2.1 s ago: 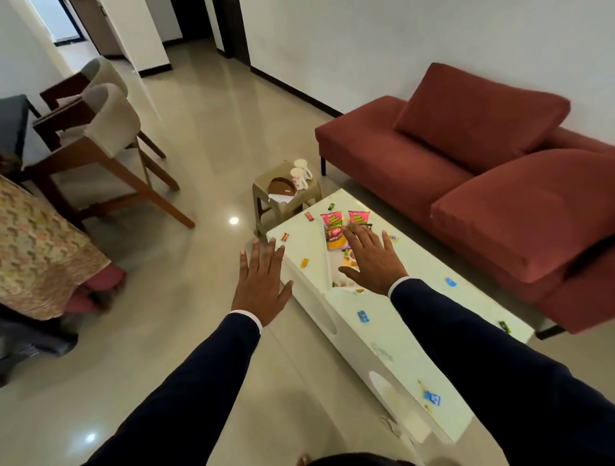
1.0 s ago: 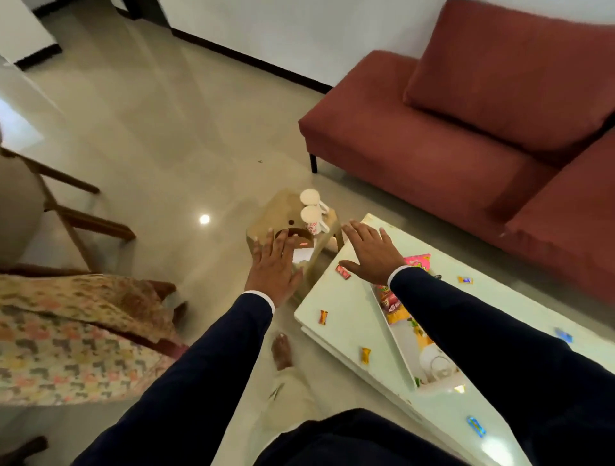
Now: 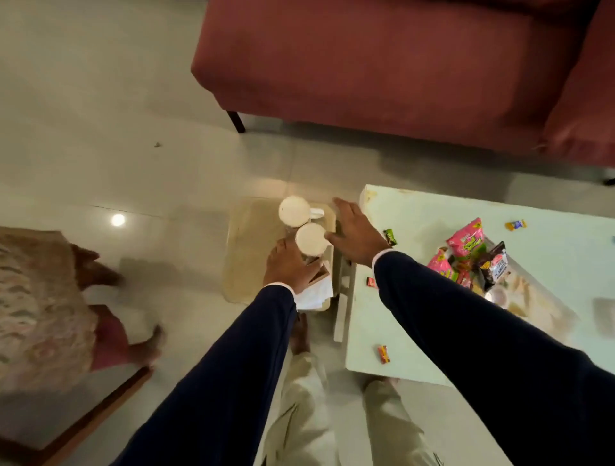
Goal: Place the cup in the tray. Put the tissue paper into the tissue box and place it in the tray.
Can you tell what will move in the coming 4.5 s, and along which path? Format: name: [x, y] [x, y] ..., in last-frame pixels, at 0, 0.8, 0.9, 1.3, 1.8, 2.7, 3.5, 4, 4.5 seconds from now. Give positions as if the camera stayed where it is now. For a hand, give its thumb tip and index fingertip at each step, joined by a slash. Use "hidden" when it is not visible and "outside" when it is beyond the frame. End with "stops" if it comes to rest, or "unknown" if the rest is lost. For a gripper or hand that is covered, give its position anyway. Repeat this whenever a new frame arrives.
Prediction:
white mug with red flowers: [295, 211] [309, 203] [342, 195] [409, 271] [463, 333] [538, 295] [526, 291] stops
white mug with red flowers: [311, 240] [311, 240] [311, 240] [318, 240] [390, 264] [508, 324] [502, 322] stops
brown wooden tissue holder: [318, 273] [318, 273] [318, 273] [318, 273] [318, 273] [318, 273] [318, 273] [318, 273] [291, 283]
left hand: [323, 262]/[297, 239] [311, 254]/[284, 223] [313, 252]/[289, 216] [326, 256]/[319, 224] [396, 284]/[401, 250] [520, 344]/[518, 306] [498, 332]/[492, 309] [315, 315]/[314, 302] [294, 306]/[277, 274]
right hand: [326, 236]/[335, 201] [308, 191]/[319, 182] [346, 185]/[352, 188] [430, 265]/[401, 268] [491, 328]/[462, 327] [524, 300]/[546, 285] [539, 303]/[540, 293] [355, 316]/[350, 297] [302, 284]/[289, 270]

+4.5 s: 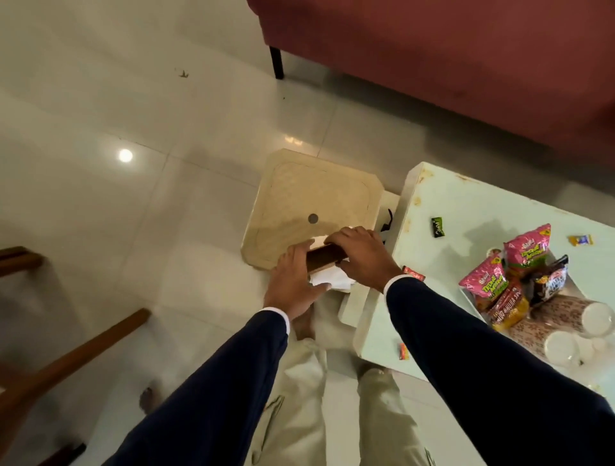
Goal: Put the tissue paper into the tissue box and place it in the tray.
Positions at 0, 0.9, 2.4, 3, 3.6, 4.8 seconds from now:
brown wooden tissue holder: [324, 257] [276, 274] outside outside outside outside
white tissue paper: [332, 279] [348, 263] hidden hidden hidden outside
left hand: [328, 284]/[313, 244] [275, 283]/[261, 274] outside outside unknown
right hand: [340, 262]/[326, 242] [351, 265]/[372, 256] unknown

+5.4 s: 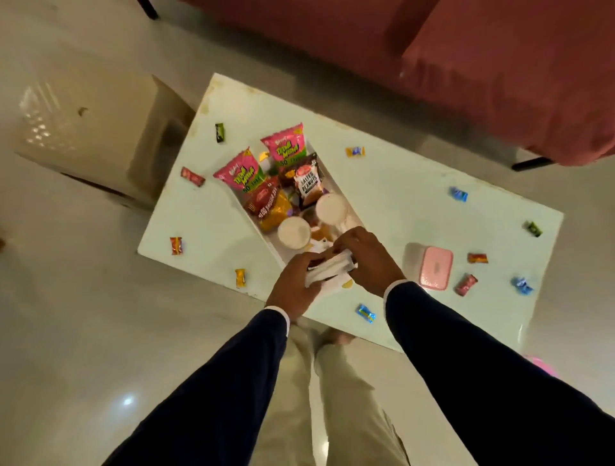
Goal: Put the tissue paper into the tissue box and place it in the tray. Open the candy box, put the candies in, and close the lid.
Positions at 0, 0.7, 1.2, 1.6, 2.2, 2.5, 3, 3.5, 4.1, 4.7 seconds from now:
white mug with red flowers: [330, 210] [330, 210] [330, 210] [330, 210] [330, 212] [333, 207] [343, 195] stops
white mug with red flowers: [295, 233] [295, 233] [295, 233] [295, 233] [295, 235] [306, 243] [326, 235] stops
brown wooden tissue holder: [327, 261] [325, 259] [325, 259] [325, 259] [326, 260] [346, 256] [362, 240] [369, 240] stops
white tissue paper: [331, 268] [330, 267] [330, 267] [330, 267] [333, 267] [355, 261] [374, 243] stops
white serving tray with snacks: [303, 216] [303, 216] [303, 216] [307, 227] [304, 225] [312, 229] [320, 220] stops
pink box lid: [435, 267] [435, 267] [435, 267] [435, 267] [435, 267] [435, 267] [435, 267] [435, 267] [435, 267] [448, 267]
left hand: [318, 282]/[319, 259] [306, 255]/[314, 239] [270, 190]/[271, 165] [276, 157]/[268, 146] [277, 157]/[273, 151] [260, 172]/[256, 168] [267, 181]/[264, 177] [261, 183]/[256, 166] [373, 235]/[387, 219] [438, 278]/[438, 254]
right hand: [351, 271]/[335, 252] [363, 276]/[365, 250] [347, 273]/[369, 273] [344, 271]/[356, 274] [351, 275]/[351, 276] [373, 260]/[373, 262] [388, 238]/[388, 241] [388, 244]/[392, 245] [438, 279]/[455, 269] [433, 281]/[462, 259]

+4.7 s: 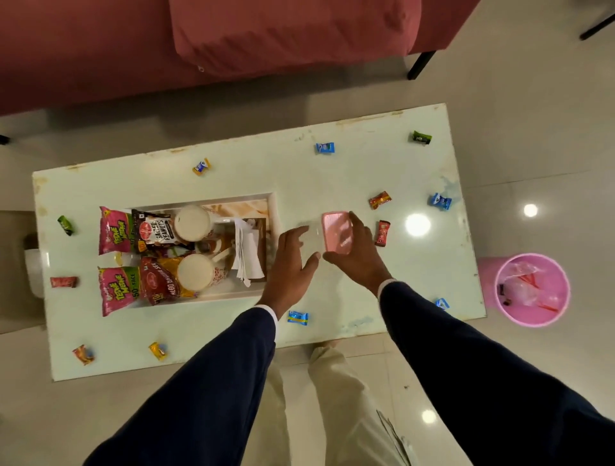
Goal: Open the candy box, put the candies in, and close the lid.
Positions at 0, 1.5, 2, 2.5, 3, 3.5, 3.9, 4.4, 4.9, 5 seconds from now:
clear plastic candy box: [331, 234] [277, 373] [371, 279] [350, 262] [346, 250] stops
pink box lid: [337, 233] [431, 341] [436, 273] [404, 243] stops
left hand: [317, 256]/[308, 230] [241, 388]/[285, 337] [367, 263]/[365, 253] [344, 259]/[342, 243] [353, 271]/[337, 245] [289, 398]/[265, 352] outside outside [74, 383]/[65, 365] [79, 369]/[63, 352]
right hand: [323, 258]/[349, 216] [461, 383]/[440, 353] [457, 279]/[452, 269] [425, 263]/[428, 249] [428, 264]/[418, 253] [347, 350]/[323, 297] outside/[118, 421] [88, 423]/[87, 395] [149, 362]/[146, 344] [155, 356]/[149, 346]

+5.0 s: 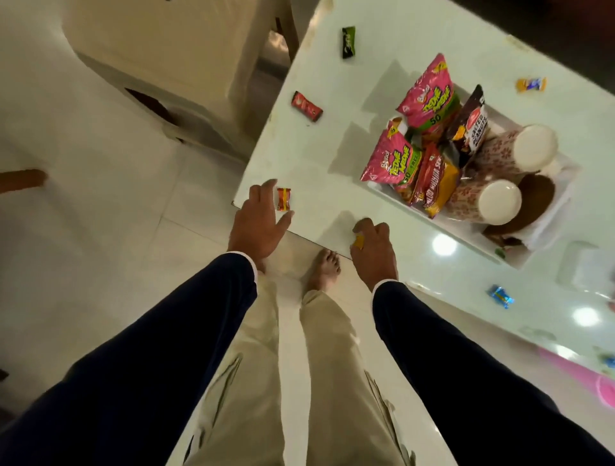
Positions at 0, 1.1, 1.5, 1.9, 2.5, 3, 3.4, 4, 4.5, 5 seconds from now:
orange wrapped candy: [283, 199] [539, 262] outside outside hidden hidden hidden hidden hidden hidden
yellow wrapped candy: [359, 240] [541, 304] outside outside [605, 269] stops
red wrapped candy: [307, 106] [307, 106] [307, 106] [307, 106] [307, 106] [307, 106] [307, 106] [298, 145] [354, 147] [566, 272]
green and black wrapped candy: [348, 42] [348, 42] [348, 42] [348, 42] [348, 42] [348, 42] [348, 42] [347, 42] [416, 157] outside
left hand: [290, 213]/[275, 184] [540, 267]/[544, 282] outside outside [583, 251]/[593, 249] [335, 149]/[345, 132] [305, 115]/[310, 98] [286, 139]/[293, 140] [359, 139]/[356, 140] [602, 290]/[602, 281]
right hand: [359, 247]/[356, 233] [550, 311]/[553, 319] outside outside outside [424, 157]/[422, 149] [365, 126]/[355, 120] [344, 52]/[346, 43] [411, 154]/[421, 153] outside

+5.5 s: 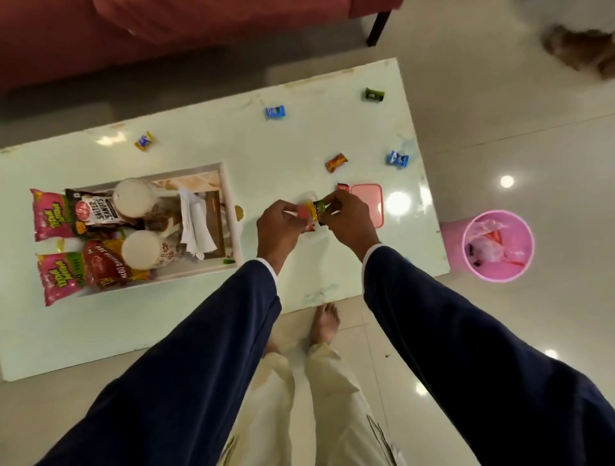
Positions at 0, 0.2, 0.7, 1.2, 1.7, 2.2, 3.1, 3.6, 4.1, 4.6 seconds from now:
blue wrapped candy: [265, 289] [266, 290] [267, 290] [197, 276] [84, 249] [109, 247] [308, 215] stops
yellow and blue wrapped candy: [144, 141] [144, 141] [144, 141] [144, 141] [141, 145] [171, 154] [319, 222] [319, 222] hidden hidden
blue and white wrapped candy: [403, 266] [403, 266] [403, 266] [403, 266] [403, 266] [403, 266] [403, 266] [403, 266] [402, 253] [399, 206]
left hand: [311, 216]/[300, 213] [283, 223]/[284, 221] [263, 295]/[263, 279] [204, 280]/[192, 277] [87, 253]/[86, 249] [118, 250]/[104, 242] [302, 212]/[294, 209] [364, 243]/[371, 242] [342, 198]/[335, 190] [339, 193]/[331, 196]
right hand: [318, 213]/[324, 205] [330, 216]/[329, 209] [293, 279]/[286, 276] [209, 194]/[198, 193] [156, 152]/[136, 143] [171, 160]/[162, 157] [331, 202]/[332, 201] [415, 271]/[407, 252] [404, 257]/[408, 250] [399, 206]/[402, 203]

